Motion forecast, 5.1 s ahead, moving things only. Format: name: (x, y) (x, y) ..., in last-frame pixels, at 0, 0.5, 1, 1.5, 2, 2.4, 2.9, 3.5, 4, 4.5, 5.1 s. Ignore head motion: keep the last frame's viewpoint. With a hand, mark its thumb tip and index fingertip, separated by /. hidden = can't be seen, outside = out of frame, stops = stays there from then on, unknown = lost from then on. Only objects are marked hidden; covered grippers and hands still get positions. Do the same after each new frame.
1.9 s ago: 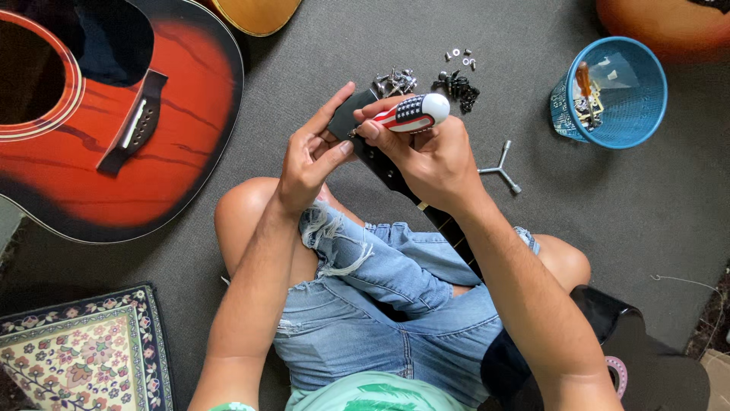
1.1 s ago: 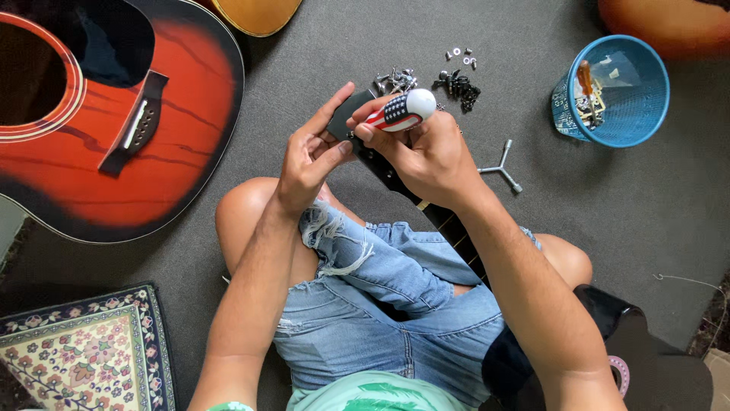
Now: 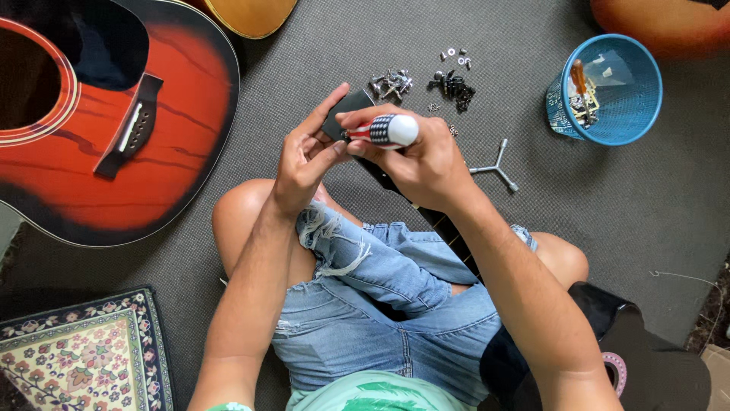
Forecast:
black acoustic guitar: (456, 242) (455, 243) (455, 242) (452, 241) (455, 241) (454, 241) (453, 243) (482, 245) (484, 250) (482, 248) (495, 242)
screwdriver with American flag handle: (381, 131) (393, 114) (377, 126) (395, 111) (379, 119) (398, 107) (374, 129) (613, 114) (586, 281) (534, 315) (581, 333)
left hand: (341, 142)/(339, 87) (343, 142)/(340, 89) (342, 145)/(341, 90) (343, 142)/(340, 86) (341, 144)/(340, 88) (343, 141)/(342, 86) (341, 145)/(341, 92) (351, 138)/(355, 121) (350, 137)/(355, 130) (354, 136)/(363, 93) (347, 123)/(349, 97)
right hand: (346, 142)/(343, 120) (348, 130)/(345, 112) (348, 138)/(341, 119) (354, 127)/(350, 108) (346, 137)/(341, 120) (358, 124)/(351, 108) (345, 140)/(342, 117) (545, 125)/(535, 117) (556, 275)/(561, 273) (504, 325)/(541, 311) (544, 346)/(562, 314)

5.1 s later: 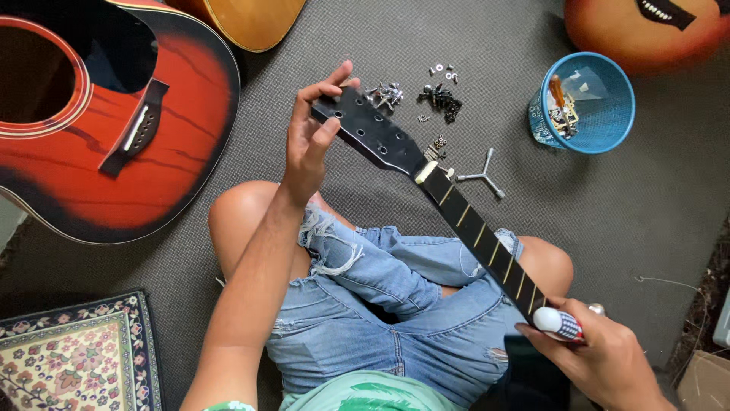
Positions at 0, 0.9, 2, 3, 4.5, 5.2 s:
black acoustic guitar: (476, 234) (465, 248) (469, 247) (463, 244) stops
screwdriver with American flag handle: (562, 325) (530, 301) (614, 276) (633, 203) (454, 195) (454, 196)
left hand: (336, 119)/(338, 96) (362, 124)/(355, 85) (366, 128)/(355, 109) (372, 129)/(361, 112) (377, 164)/(339, 107) (388, 180)/(377, 165)
right hand: (529, 340)/(544, 308) (504, 324)/(493, 325) (599, 296)/(626, 308) (604, 203)/(613, 214) (432, 221)/(463, 211) (430, 221)/(461, 211)

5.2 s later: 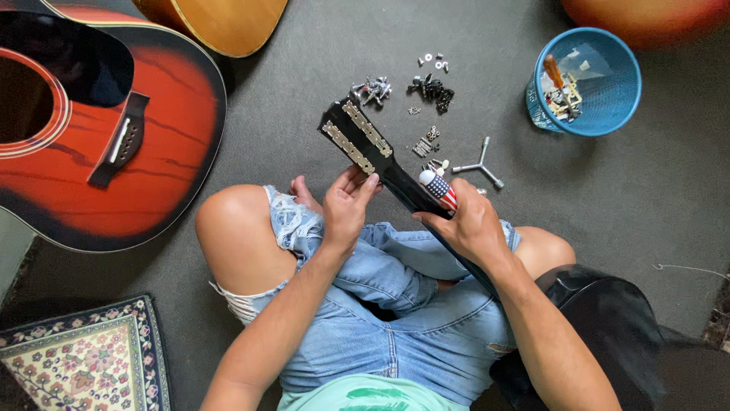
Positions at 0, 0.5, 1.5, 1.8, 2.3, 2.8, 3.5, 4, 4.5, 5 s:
black acoustic guitar: (449, 237) (449, 237) (450, 239) (451, 240) (449, 237) (448, 238) (446, 236) (452, 237) (436, 245) (430, 250)
screwdriver with American flag handle: (440, 191) (441, 190) (441, 190) (444, 191) (443, 190) (439, 191) (437, 191) (472, 215) (464, 240) (460, 234)
left hand: (374, 177)/(364, 163) (372, 174)/(363, 164) (373, 171)/(366, 163) (375, 171)/(366, 164) (357, 162)/(364, 168) (350, 156)/(350, 154) (354, 159)/(347, 146) (354, 153)/(350, 144) (350, 152)/(346, 143) (349, 151)/(344, 144)
right hand: (417, 217)/(448, 206) (419, 217)/(451, 206) (417, 218)/(449, 206) (418, 219)/(451, 207) (418, 217)/(449, 208) (418, 219)/(448, 207) (416, 218)/(446, 207) (459, 239)/(484, 232) (447, 258)/(470, 265) (445, 248)/(465, 257)

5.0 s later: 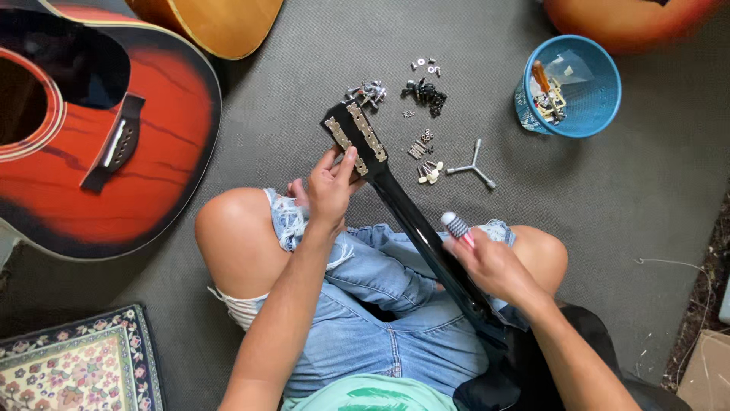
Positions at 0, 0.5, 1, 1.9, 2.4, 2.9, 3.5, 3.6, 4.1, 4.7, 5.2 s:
screwdriver with American flag handle: (460, 232) (431, 156) (433, 149) (412, 160) (410, 163) (401, 169) (394, 174) (391, 171) stops
left hand: (349, 152)/(342, 146) (353, 148)/(355, 149) (355, 157)/(359, 153) (369, 173)/(362, 164) stops
right hand: (446, 246)/(464, 255) (412, 165)/(411, 160) (424, 153)/(463, 123) (400, 167)/(433, 135) (396, 169)/(426, 138) (391, 180)/(405, 145) (387, 182)/(395, 163) (385, 176)/(393, 160) (379, 170)/(388, 157) (378, 172)/(387, 158) (374, 178)/(380, 166)

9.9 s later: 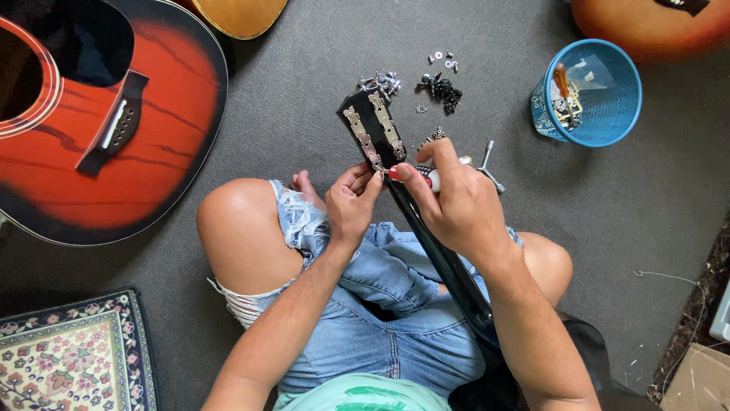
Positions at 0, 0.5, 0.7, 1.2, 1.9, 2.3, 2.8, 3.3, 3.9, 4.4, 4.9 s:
screwdriver with American flag handle: (416, 175) (415, 174) (416, 172) (421, 173) (435, 167) (448, 168) (408, 177) (400, 177) (403, 177) (405, 175) (409, 174)
right hand: (405, 174)/(419, 158) (402, 182)/(415, 154) (399, 180)/(421, 155) (404, 178)/(420, 151) (424, 169)/(447, 147) (427, 165)/(423, 155) (391, 175)/(394, 170) stops

